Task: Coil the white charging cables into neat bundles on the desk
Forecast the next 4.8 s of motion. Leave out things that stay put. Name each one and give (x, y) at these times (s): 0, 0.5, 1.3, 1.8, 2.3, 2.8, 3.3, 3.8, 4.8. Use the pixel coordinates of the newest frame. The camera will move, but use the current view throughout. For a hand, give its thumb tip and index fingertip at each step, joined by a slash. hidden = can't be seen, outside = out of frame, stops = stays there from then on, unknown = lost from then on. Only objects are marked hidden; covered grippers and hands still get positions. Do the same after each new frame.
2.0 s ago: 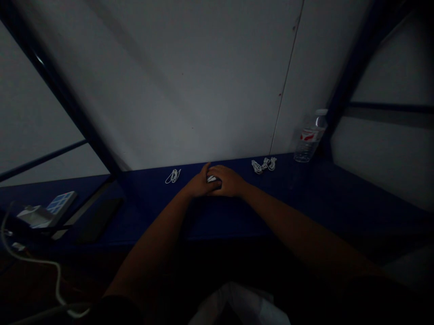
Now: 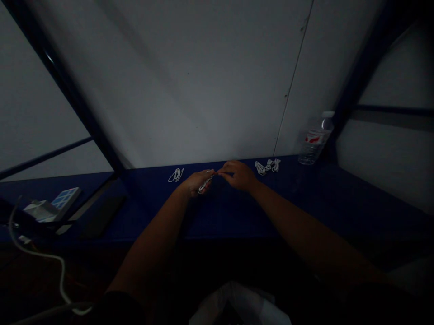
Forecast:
white charging cable: (204, 185) (203, 184) (216, 170) (213, 170) (221, 177) (217, 173) (242, 168) stops
white charging cable: (176, 175) (176, 175) (176, 175) (176, 175) (176, 175) (176, 175) (178, 174) (199, 183) (231, 197)
left hand: (214, 170)/(215, 176) (210, 170)/(209, 179) (216, 179)/(219, 169) (210, 172)/(217, 168) (217, 182)/(222, 174) (212, 180)/(220, 179) (178, 170)/(177, 170) (196, 178)/(198, 175) (222, 197)/(227, 195)
right hand: (219, 175)/(217, 175) (213, 182)/(207, 179) (218, 174)/(218, 176) (215, 174)/(215, 175) (217, 178)/(217, 178) (221, 172)/(221, 173) (243, 164)/(240, 160) (236, 167)/(234, 162) (230, 184)/(226, 186)

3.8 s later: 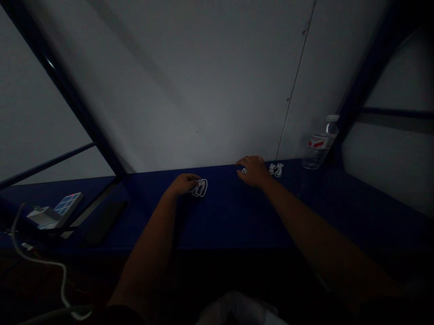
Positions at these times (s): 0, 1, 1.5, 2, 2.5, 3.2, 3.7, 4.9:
white charging cable: (200, 188) (233, 204) (221, 193) (221, 191) (217, 188) (210, 182) (213, 181) (210, 187)
left hand: (197, 182)/(200, 180) (224, 203)/(229, 200) (212, 187)/(212, 189) (211, 186)/(212, 186) (205, 180)/(206, 182) (183, 165)/(184, 165) (202, 168)/(205, 172) (211, 172)/(211, 179)
right hand: (238, 171)/(236, 166) (232, 189)/(228, 191) (228, 182)/(225, 180) (224, 192)/(235, 194) (228, 197)/(230, 197) (233, 178)/(233, 178) (229, 177)/(225, 176) (269, 217)/(266, 216)

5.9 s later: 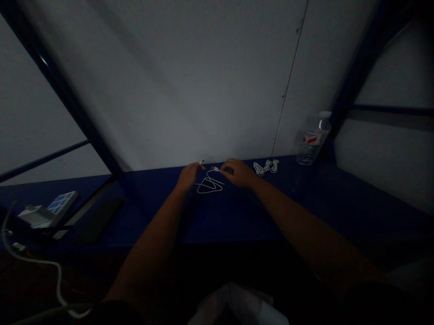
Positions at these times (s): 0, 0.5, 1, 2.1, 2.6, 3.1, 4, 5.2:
white charging cable: (210, 184) (215, 180) (214, 181) (219, 182) (231, 185) (233, 193) (234, 190) (218, 180)
left hand: (199, 163)/(204, 170) (206, 166)/(206, 169) (204, 165)/(204, 168) (173, 156)/(177, 157) (198, 171)/(196, 177) (202, 169)/(206, 172) (209, 197)/(210, 191) (189, 156)/(194, 160)
right hand: (222, 172)/(222, 172) (225, 165)/(227, 166) (222, 166)/(225, 168) (267, 139)/(266, 142) (275, 139)/(273, 141) (268, 141)/(267, 143) (274, 144)/(276, 145) (251, 148)/(254, 151)

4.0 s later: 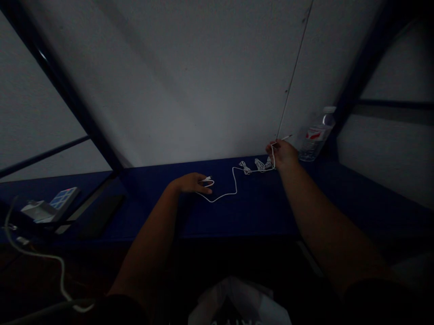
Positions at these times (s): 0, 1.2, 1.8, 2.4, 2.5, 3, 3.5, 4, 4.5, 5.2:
white charging cable: (235, 186) (219, 176) (214, 177) (223, 182) (223, 182) (215, 173) (211, 181) (204, 172) (208, 185) (214, 184)
left hand: (210, 193)/(211, 187) (190, 152)/(195, 155) (201, 165)/(199, 167) (207, 197)/(204, 190) (205, 195)/(203, 190) (201, 162)/(201, 162) unknown
right hand: (276, 140)/(278, 141) (252, 144)/(255, 147) (247, 151)/(248, 152) (264, 136)/(268, 139) (263, 136)/(267, 139) (252, 145)/(253, 146) (232, 166)/(229, 163) (228, 160)/(231, 161) (209, 182)/(209, 177) (213, 171)/(214, 172)

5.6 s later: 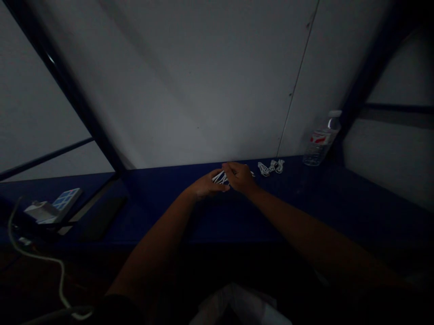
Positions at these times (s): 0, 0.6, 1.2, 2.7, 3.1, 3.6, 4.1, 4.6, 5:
white charging cable: (221, 178) (227, 170) (227, 172) (198, 166) (214, 174) (213, 190) (220, 182) (216, 169) (214, 168)
left hand: (229, 189)/(228, 173) (230, 176)/(228, 166) (225, 175)/(228, 180) (206, 176)/(201, 169) (216, 173)/(217, 183) (223, 186)/(220, 191) (225, 184)/(220, 191) (218, 169)/(219, 176) (221, 170)/(220, 172)
right hand: (224, 165)/(224, 173) (234, 155)/(234, 167) (230, 158)/(231, 169) (231, 186)/(231, 188) (218, 181)/(216, 181) (217, 196)/(207, 182) (218, 192)/(212, 176) (217, 179)/(215, 176) (218, 178)/(220, 182)

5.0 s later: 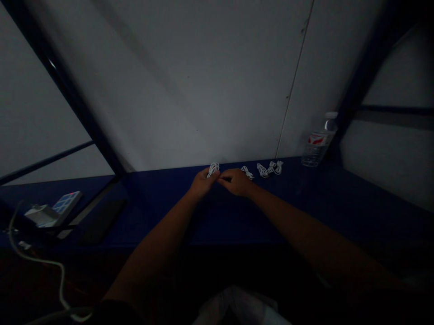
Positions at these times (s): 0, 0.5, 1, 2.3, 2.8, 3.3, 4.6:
white charging cable: (213, 171) (213, 177) (209, 183) (216, 176) (215, 182) (220, 172) (218, 183)
left hand: (220, 172)/(219, 174) (220, 178)/(216, 185) (215, 174)/(215, 183) (216, 180)/(220, 177) (211, 174)/(217, 172) (217, 171)/(221, 182) (220, 182)/(219, 172)
right hand: (218, 181)/(220, 185) (221, 187)/(224, 189) (221, 187)/(214, 178) (220, 176)/(221, 179) (218, 182)/(218, 185) (222, 173)/(222, 174) (223, 179)/(222, 180)

